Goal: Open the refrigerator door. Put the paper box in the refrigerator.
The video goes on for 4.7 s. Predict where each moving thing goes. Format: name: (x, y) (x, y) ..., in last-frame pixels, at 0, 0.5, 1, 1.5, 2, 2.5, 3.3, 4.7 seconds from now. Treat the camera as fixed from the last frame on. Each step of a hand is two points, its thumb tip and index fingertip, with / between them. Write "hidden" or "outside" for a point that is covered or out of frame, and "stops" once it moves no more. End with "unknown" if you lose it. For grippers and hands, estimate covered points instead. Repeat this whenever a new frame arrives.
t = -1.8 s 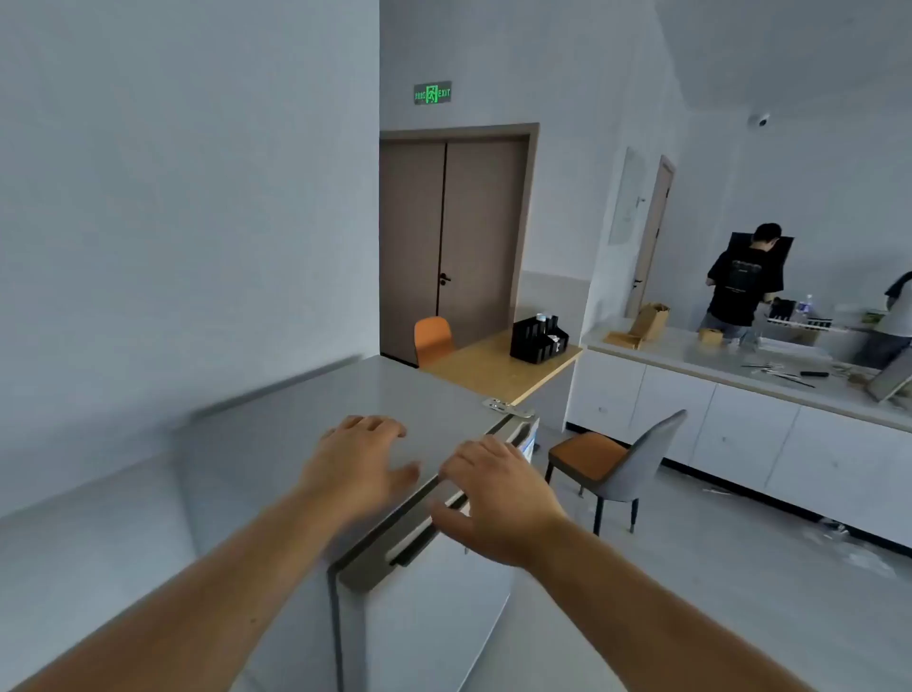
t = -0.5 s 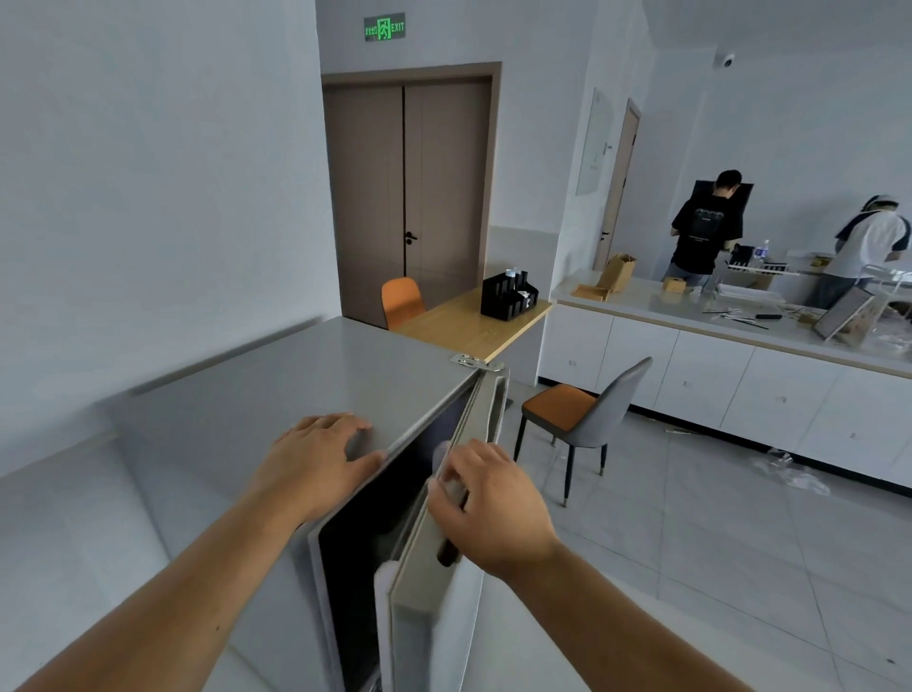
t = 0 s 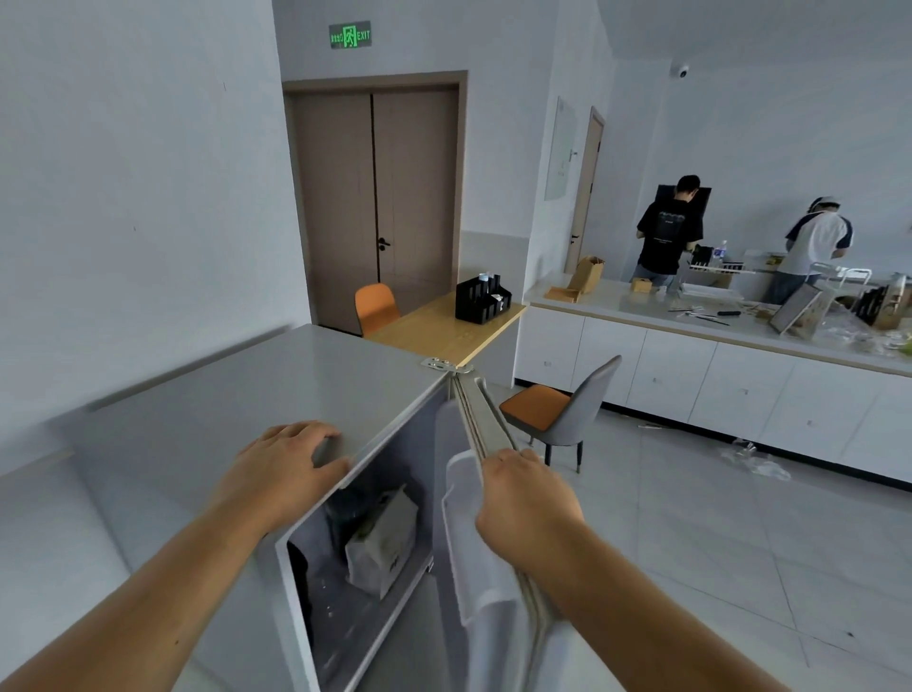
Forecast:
mini refrigerator door: (492, 549) (568, 529) (575, 510) (571, 479) stops
white paper box with yellow label: (382, 542) (382, 542) (382, 542) (382, 542) (382, 542) (382, 526) (400, 510) (387, 490)
left hand: (351, 453)/(335, 430) (348, 450)/(332, 424) (350, 451)/(334, 427) (442, 530)/(423, 498) (411, 561)/(381, 539) (382, 550)/(350, 531) (410, 533)/(393, 536) (336, 496)/(330, 499)
right hand: (499, 500)/(492, 478) (562, 483)/(559, 442) (576, 470)/(580, 415) (486, 528)/(484, 473) (400, 555)/(408, 523) (373, 513)/(386, 518) (411, 496)/(411, 495) (371, 492)/(365, 481)

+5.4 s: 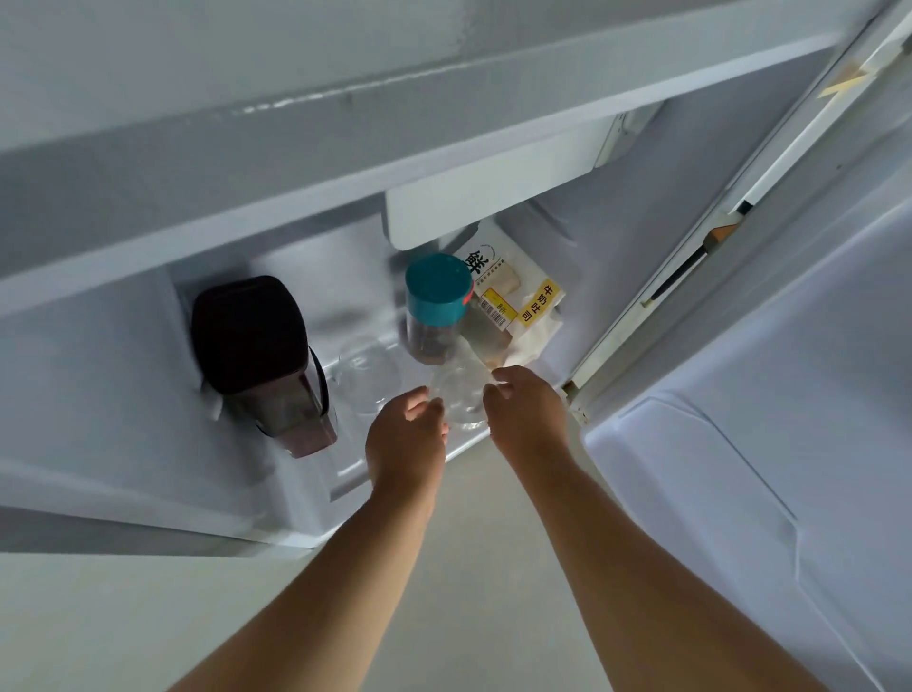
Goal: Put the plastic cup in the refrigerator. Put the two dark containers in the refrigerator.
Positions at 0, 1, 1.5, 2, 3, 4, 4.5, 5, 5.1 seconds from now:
clear plastic cup: (462, 385) hidden hidden hidden hidden hidden (415, 385) stops
clear plastic cup: (366, 378) (368, 362) (459, 364) (460, 361) hidden hidden (460, 363) stops
dark brown lidded container: (256, 350) (256, 350) (256, 350) (256, 350) (341, 322) (347, 355) (348, 350) (353, 349) (363, 345)
left hand: (441, 400)/(437, 388) (392, 404)/(340, 368) (453, 398)/(432, 363) (397, 385)/(397, 381) (385, 340)/(428, 355) (370, 415)/(379, 414) (401, 434)/(353, 397) (405, 427)/(355, 388) (418, 427)/(363, 379)
right hand: (495, 386)/(493, 368) (353, 383)/(377, 327) (438, 377)/(478, 332) (435, 358)/(465, 329) (387, 294)/(392, 327) (376, 366)/(379, 340) (365, 408)/(344, 362) (370, 405)/(349, 362) (377, 397)/(357, 356)

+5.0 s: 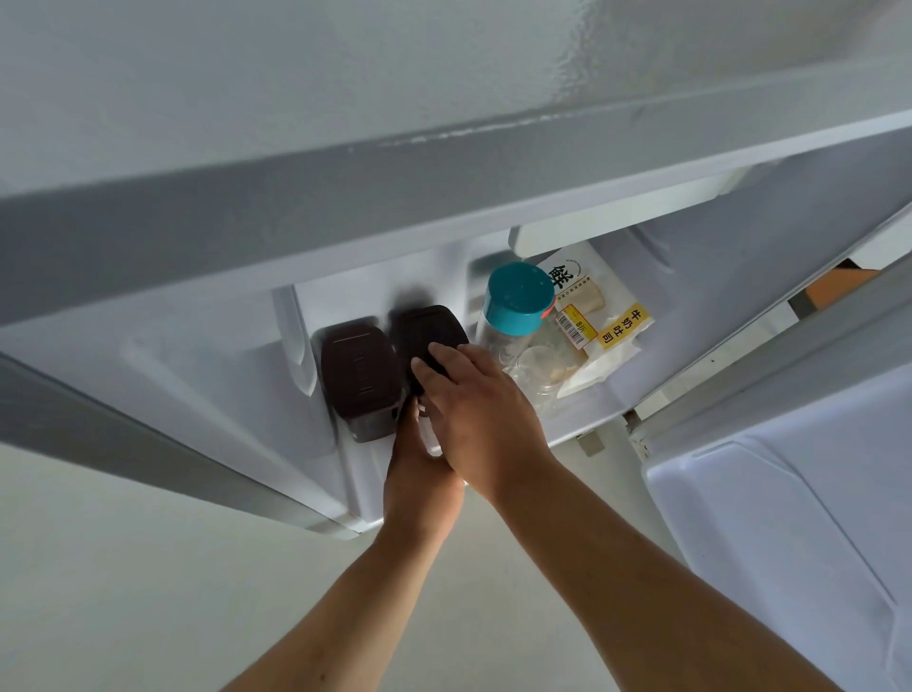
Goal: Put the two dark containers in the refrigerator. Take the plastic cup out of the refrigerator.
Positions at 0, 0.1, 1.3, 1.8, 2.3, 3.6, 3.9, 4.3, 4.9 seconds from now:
clear plastic cup: (536, 382) (536, 382) (536, 382) (536, 382) (536, 382) (554, 404) (554, 402) (557, 411) (562, 420)
clear plastic cup: (540, 371) (540, 371) (540, 371) (540, 371) (540, 371) (535, 384) (536, 383) (540, 389) (545, 399)
dark brown lidded container: (430, 347) (440, 344) (461, 348) stops
dark brown lidded container: (361, 378) (361, 378) (360, 375) (379, 366) (392, 356) (396, 364) stops
right hand: (438, 403)/(424, 359) (447, 397)/(432, 353) (375, 412)/(352, 381) (398, 416)/(370, 381) (403, 404)/(378, 362) (553, 368)/(545, 393) (565, 362)/(557, 388) (563, 366)/(556, 394) (571, 377)/(559, 401)

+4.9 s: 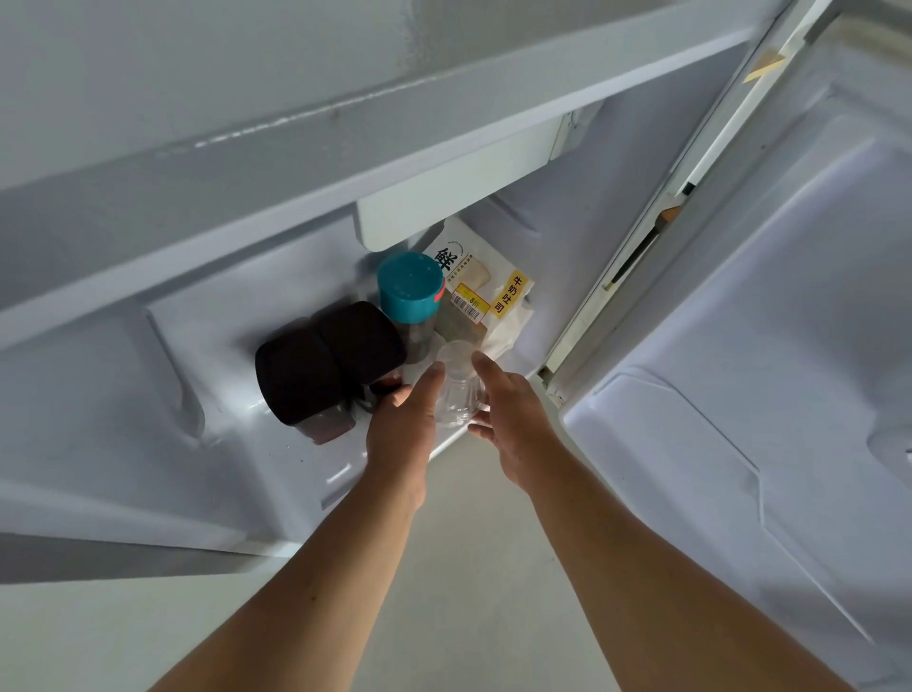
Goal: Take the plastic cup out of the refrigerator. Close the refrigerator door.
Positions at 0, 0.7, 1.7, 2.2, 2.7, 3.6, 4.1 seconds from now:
clear plastic cup: (456, 395) (458, 407) (531, 646) outside outside (193, 618) hidden
clear plastic cup: (456, 378) (459, 394) outside outside outside (135, 644) outside
left hand: (441, 360)/(427, 377) (445, 371)/(419, 381) (525, 629)/(489, 568) outside outside/(169, 662) (134, 611)/(170, 589) (220, 675)/outside
right hand: (476, 352)/(471, 377) (478, 371)/(470, 388) (573, 622)/(543, 598) outside (170, 680)/(237, 641) (177, 604)/(254, 575) (321, 625)/(368, 585)

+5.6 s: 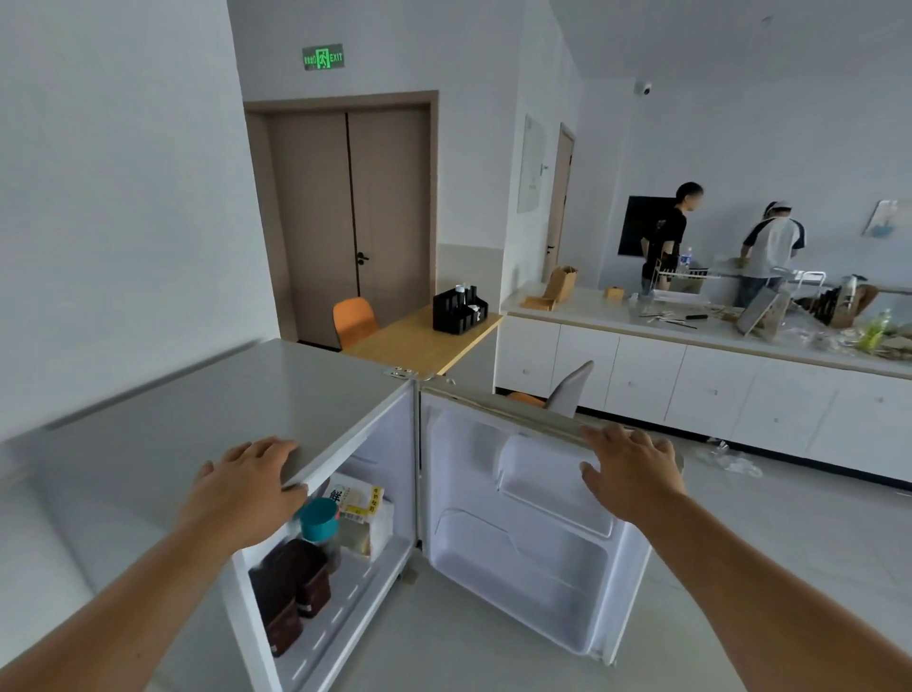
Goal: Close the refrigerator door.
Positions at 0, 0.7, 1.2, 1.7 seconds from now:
mini refrigerator door: (530, 521) (469, 563) (387, 574) (375, 594)
left hand: (311, 477)/(293, 433) (299, 463)/(296, 443) (295, 455)/(302, 443) (290, 458)/(303, 444)
right hand: (584, 463)/(587, 427) (474, 516)/(477, 529) (318, 519)/(329, 524) (293, 504)/(296, 491)

